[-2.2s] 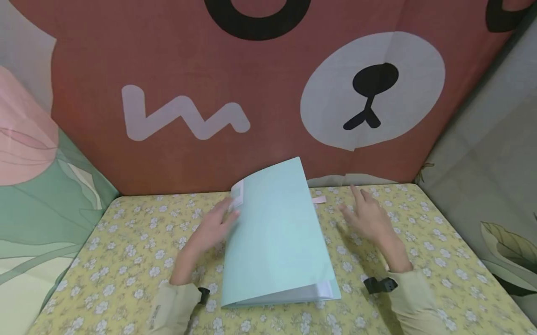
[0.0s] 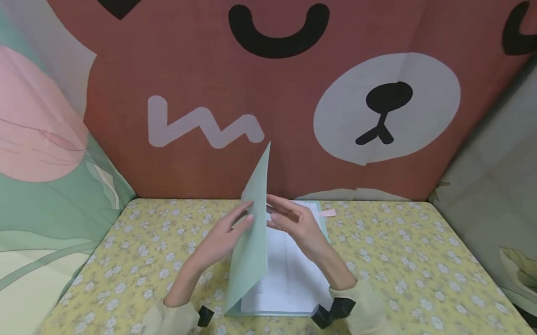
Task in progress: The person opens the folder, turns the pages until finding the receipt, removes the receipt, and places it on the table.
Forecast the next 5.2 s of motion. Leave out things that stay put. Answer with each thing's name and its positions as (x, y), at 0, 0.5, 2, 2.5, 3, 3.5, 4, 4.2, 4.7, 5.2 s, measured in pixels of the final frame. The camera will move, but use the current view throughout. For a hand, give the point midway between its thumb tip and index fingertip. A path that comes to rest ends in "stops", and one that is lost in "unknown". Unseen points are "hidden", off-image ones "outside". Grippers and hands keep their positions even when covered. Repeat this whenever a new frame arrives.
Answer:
light teal folder: (255, 244) (234, 247) (232, 254) (235, 255) (231, 250) stops
white sheet with sideways print: (285, 267) (285, 267) (285, 267) (285, 267) (285, 267) (285, 267) (285, 267) (285, 267) (287, 252) (287, 250)
left hand: (254, 209) (227, 205) (137, 241) (211, 250) (264, 248) (275, 262) (275, 264) (276, 262) stops
right hand: (269, 207) (235, 236) (270, 217) (308, 200) (318, 205) (316, 210) (315, 213) (314, 213) (312, 208) (321, 200)

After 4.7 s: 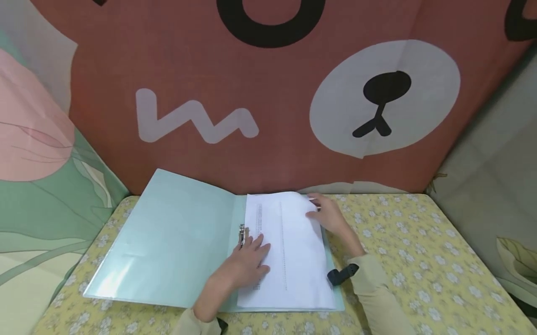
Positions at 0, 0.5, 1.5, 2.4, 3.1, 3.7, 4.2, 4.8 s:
white sheet with sideways print: (284, 249) (284, 247) (284, 248) (284, 244) (272, 242) (241, 244) (231, 245) (217, 245)
right hand: (309, 203) (318, 195) (317, 204) (308, 195) (285, 185) (253, 183) (231, 185) (230, 191)

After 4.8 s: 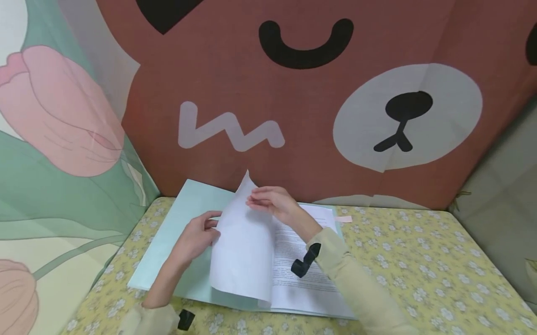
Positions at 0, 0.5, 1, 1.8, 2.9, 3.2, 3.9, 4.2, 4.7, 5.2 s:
left hand: (222, 224) (213, 229) (215, 239) (231, 241) (242, 244) stops
right hand: (255, 195) (292, 202) (321, 206) (334, 211) (329, 219) (329, 220) (328, 221) (327, 222) (326, 219) (338, 212)

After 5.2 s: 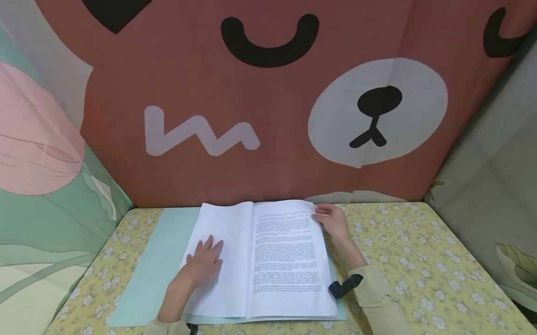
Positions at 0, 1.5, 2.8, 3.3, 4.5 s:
white sheet with dense text: (289, 258) (289, 253) (270, 246) (242, 246) (217, 260)
left hand: (224, 252) (216, 253) (239, 236) (227, 222) (198, 236)
right hand: (318, 211) (315, 206) (287, 184) (255, 182) (218, 198)

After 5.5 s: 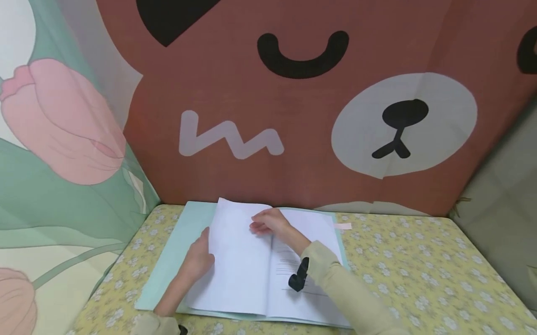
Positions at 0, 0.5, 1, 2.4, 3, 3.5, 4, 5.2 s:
white sheet with sparse text: (305, 266) (305, 266) (305, 266) (305, 266) (305, 266) (316, 265) stops
left hand: (209, 242) (225, 247) (240, 254) unknown
right hand: (253, 220) (273, 223) (308, 221) (332, 228) (330, 228) (329, 229) (328, 228) (336, 222)

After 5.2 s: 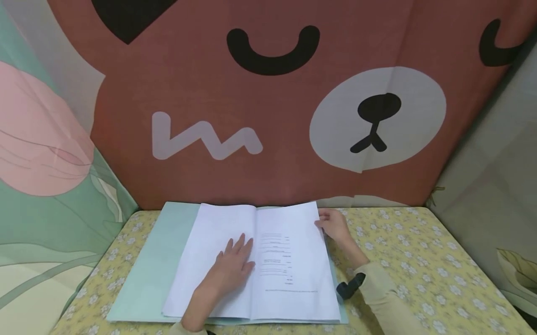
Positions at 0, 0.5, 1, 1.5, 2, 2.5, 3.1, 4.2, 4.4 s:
white sheet with sparse text: (292, 262) (292, 262) (293, 258) (286, 254) (266, 242) (245, 249) (232, 254) (221, 262) (222, 262)
left hand: (254, 252) (258, 262) (265, 251) (270, 234) (264, 223) (252, 229) (219, 232) (197, 253) (197, 254)
right hand: (319, 219) (318, 218) (314, 211) (306, 200) (285, 191) (264, 191) (244, 195) (305, 217) (311, 220)

